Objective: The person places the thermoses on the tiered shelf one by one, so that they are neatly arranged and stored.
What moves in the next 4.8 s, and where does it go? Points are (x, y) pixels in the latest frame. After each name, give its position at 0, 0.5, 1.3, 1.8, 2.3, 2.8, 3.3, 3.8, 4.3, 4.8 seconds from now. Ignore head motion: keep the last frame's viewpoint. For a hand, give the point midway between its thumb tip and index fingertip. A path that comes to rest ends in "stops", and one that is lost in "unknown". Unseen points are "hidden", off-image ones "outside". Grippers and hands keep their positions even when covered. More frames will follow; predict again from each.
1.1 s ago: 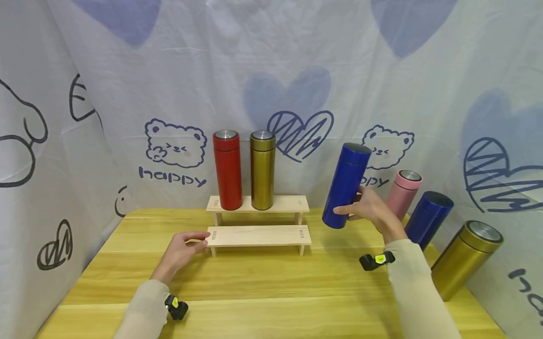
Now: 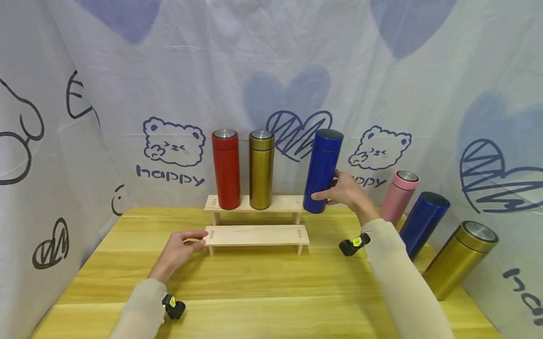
blue thermos: (322, 171) (313, 170) (301, 168) (296, 169) (293, 169) stops
right hand: (314, 184) (308, 182) (296, 179) (291, 180) stops

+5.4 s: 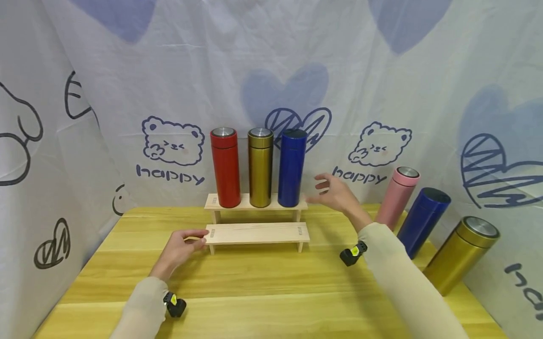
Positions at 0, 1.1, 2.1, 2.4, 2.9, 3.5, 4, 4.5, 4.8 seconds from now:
gold thermos: (461, 255) (461, 255) (461, 255) (461, 255) (461, 255) (461, 255) (457, 257) (439, 244) (421, 230)
right hand: (306, 188) (359, 217) (410, 250) (427, 255) (454, 268) (451, 262) (447, 253) (431, 241) (411, 231)

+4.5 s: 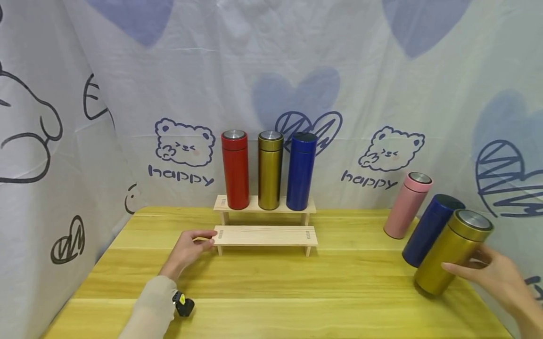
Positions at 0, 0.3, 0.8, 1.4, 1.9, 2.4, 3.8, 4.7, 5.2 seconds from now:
gold thermos: (453, 252) (434, 237) (398, 227) (371, 218) (358, 215) (344, 208) (313, 203) (297, 205) (290, 205)
right hand: (444, 249) (423, 238) (388, 224) (363, 216) (352, 212) (338, 206) (309, 202) (295, 202) (288, 203)

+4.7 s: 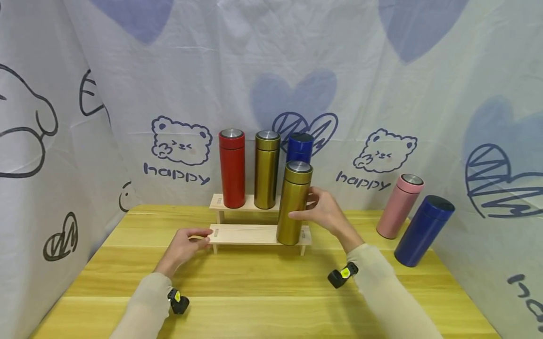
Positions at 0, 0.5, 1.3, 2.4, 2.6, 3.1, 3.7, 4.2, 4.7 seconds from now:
gold thermos: (294, 203) (286, 203) (276, 203) (259, 200) (255, 200) (247, 201) (241, 201) (235, 202) (233, 202)
right hand: (291, 202) (284, 202) (275, 201) (259, 199) (256, 199) (250, 198) (243, 199) (237, 200) (236, 199)

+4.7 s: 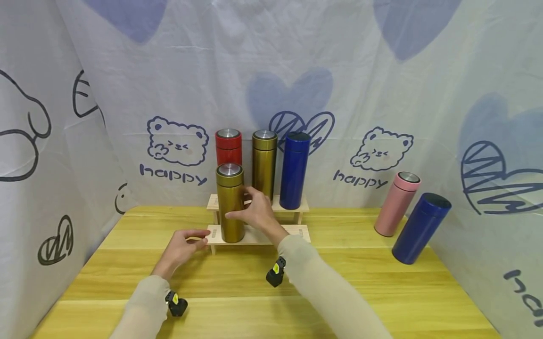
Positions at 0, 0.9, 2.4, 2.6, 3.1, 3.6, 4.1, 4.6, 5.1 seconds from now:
right hand: (233, 200) (233, 199) (241, 200) (250, 203) (291, 204) (329, 205) (359, 210) (386, 225) (403, 233)

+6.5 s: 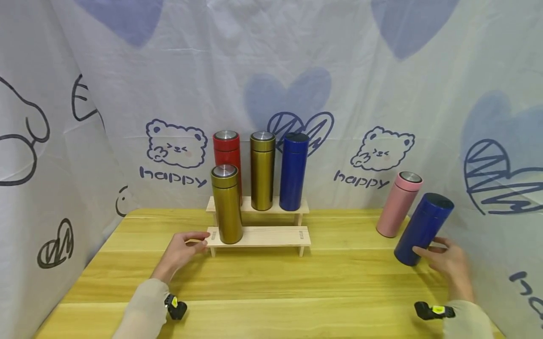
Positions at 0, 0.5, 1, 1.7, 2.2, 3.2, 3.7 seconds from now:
blue thermos: (423, 229) (424, 230) (424, 230) (414, 223) (400, 219) (361, 207) (339, 205)
right hand: (415, 241) (413, 234) (414, 232) (403, 226) (389, 221) (354, 209) (335, 206)

